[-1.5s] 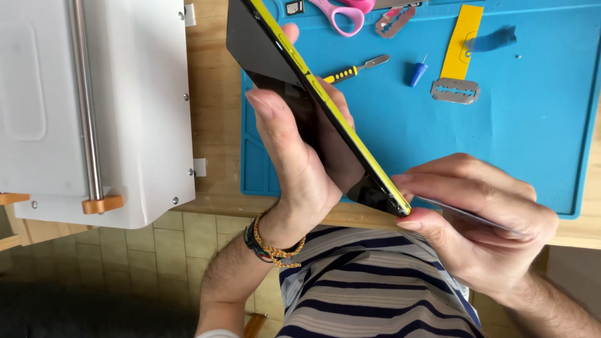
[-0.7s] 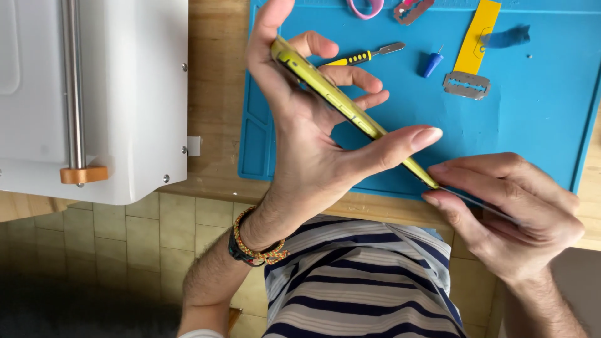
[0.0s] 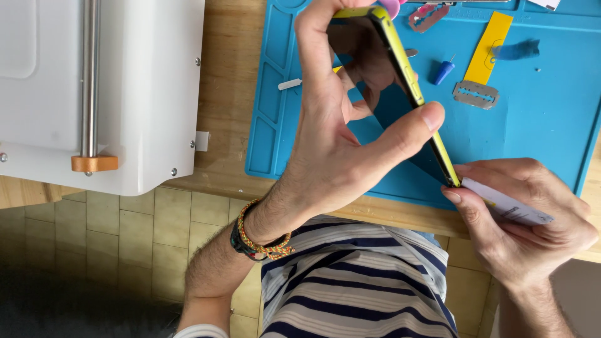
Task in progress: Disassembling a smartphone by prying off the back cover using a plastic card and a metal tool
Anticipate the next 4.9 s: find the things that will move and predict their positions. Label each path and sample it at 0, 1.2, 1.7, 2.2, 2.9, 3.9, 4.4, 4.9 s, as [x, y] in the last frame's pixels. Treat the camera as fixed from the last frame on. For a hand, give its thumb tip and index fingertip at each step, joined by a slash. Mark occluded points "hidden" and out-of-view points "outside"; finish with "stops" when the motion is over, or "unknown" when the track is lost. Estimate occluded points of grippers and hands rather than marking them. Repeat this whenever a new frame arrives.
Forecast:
yellow-green smartphone: [396, 96] [399, 93] [373, 94] [361, 96] [348, 105] [398, 92] [391, 87] [370, 84]
white plastic card: [507, 204] [498, 202] [489, 207] [538, 168] [476, 173] [525, 123] [523, 120] [503, 118]
left hand: [435, 113]/[365, 15] [419, 71]/[375, 14] [403, 92]/[347, 18] [422, 110]/[287, 4] [316, 101]/[360, 24] [435, 148]/outside [439, 167]/[423, 55] [398, 138]/[374, 47]
right hand: [447, 189]/[469, 173] [443, 188]/[461, 169] [455, 181]/[458, 170] [480, 152]/[493, 138] [423, 181]/[426, 163] [505, 114]/[492, 100] [500, 113]/[488, 97] [480, 112]/[471, 93]

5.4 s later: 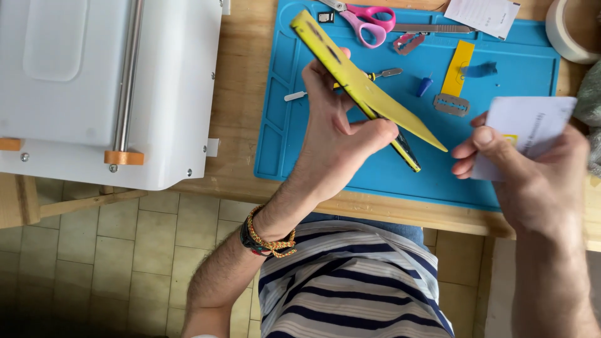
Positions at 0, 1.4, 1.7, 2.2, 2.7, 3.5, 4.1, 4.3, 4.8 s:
yellow-green smartphone: [362, 89] [368, 91] [384, 87] [393, 90] [400, 96] [390, 101] [396, 118] [394, 117] [400, 135]
white plastic card: [521, 136] [457, 140] [470, 146] [464, 155] [478, 160] [477, 168] [468, 187] [443, 181] [489, 193]
left hand: [387, 125]/[351, 61] [407, 128]/[354, 58] [420, 130]/[348, 32] [429, 135]/[361, 28] [444, 140]/[385, 47] [454, 150]/[373, 60] [454, 149]/[405, 114] [434, 133]/[372, 114] [304, 255]/[350, 137]
right hand: [475, 131]/[476, 126] [420, 128]/[429, 119] [429, 135]/[435, 128] [463, 141]/[462, 139] [451, 139]/[463, 142] [461, 136]/[463, 143] [463, 154]/[463, 157] [432, 158]/[447, 160] [537, 241]/[408, 253]

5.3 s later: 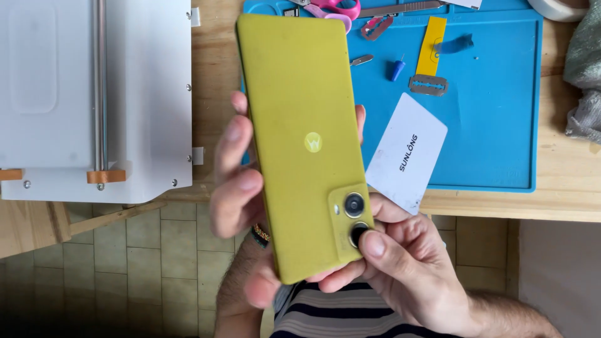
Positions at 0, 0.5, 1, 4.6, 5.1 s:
yellow-green smartphone: [306, 146] [311, 96] [320, 116] [267, 152] [285, 131]
white plastic card: [407, 153] [461, 86] [435, 128] hidden hidden
left hand: [279, 273]/[247, 184] [233, 64]/[350, 32] [243, 99]/[333, 81] [212, 167]/[261, 160] [205, 135]/[310, 128]
right hand: [370, 240]/[332, 209] [367, 187]/[359, 165] [381, 151]/[393, 134] unknown

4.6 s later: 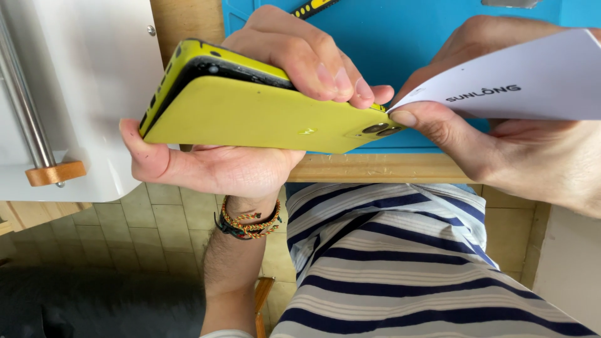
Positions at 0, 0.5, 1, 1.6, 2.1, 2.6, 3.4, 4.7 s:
yellow-green smartphone: [268, 108] [276, 94] [279, 90] [277, 91] [279, 91] [282, 83] [255, 112] [268, 107]
white plastic card: hidden hidden [512, 100] [498, 114] [501, 114] [489, 114] [480, 117] [484, 121]
left hand: [203, 132]/[261, 119] [140, 116]/[319, 85] [145, 115]/[341, 83] [135, 109]/[329, 81] [132, 135]/[345, 83] [137, 83]/[343, 52] [109, 166]/[313, 99] [113, 141]/[321, 90]

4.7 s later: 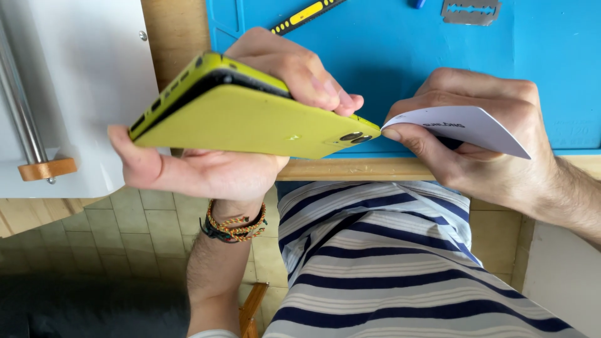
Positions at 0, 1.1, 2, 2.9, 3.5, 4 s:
yellow-green smartphone: [258, 113] [219, 187] [207, 169] [206, 137] [196, 135] [191, 125]
white plastic card: [460, 127] [420, 111] [417, 111] [423, 108] [418, 99] [408, 121]
left hand: [115, 144]/[307, 98] [134, 237]/[194, 177] [109, 217]/[202, 151] [93, 192]/[224, 120] [95, 175]/[200, 114] [91, 158]/[224, 97]
right hand: [386, 130]/[391, 120] [341, 118]/[355, 122] [339, 117]/[356, 120] [350, 118]/[365, 124] [342, 123]/[360, 134] [346, 131]/[352, 126]

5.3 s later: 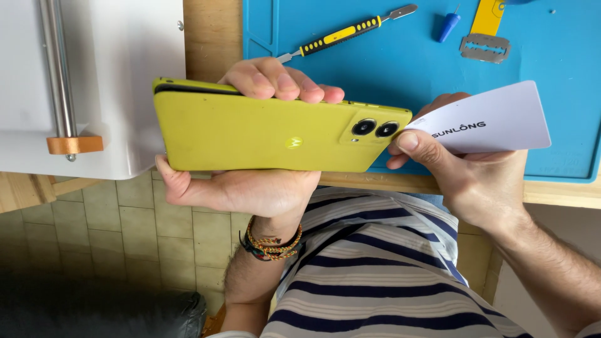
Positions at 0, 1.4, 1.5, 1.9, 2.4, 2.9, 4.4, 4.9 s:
yellow-green smartphone: [277, 130] [272, 106] [269, 106] [269, 107] [266, 118] [273, 116] [282, 113] [282, 115]
white plastic card: [484, 120] [447, 114] [445, 112] [446, 135] [448, 133] [465, 109] [470, 105] [448, 94]
left hand: [163, 165]/[264, 102] [160, 97]/[304, 92] [161, 113]/[303, 94] [158, 105]/[304, 92] [155, 158]/[300, 98] [162, 134]/[288, 99] [182, 99]/[294, 90] [181, 99]/[280, 82]
right hand: [396, 136]/[403, 143] [391, 154]/[416, 147] [395, 157]/[412, 144] [391, 147]/[400, 145] [388, 142]/[398, 143] [396, 134]/[406, 135] [400, 156]/[411, 146] [417, 140]/[406, 126]

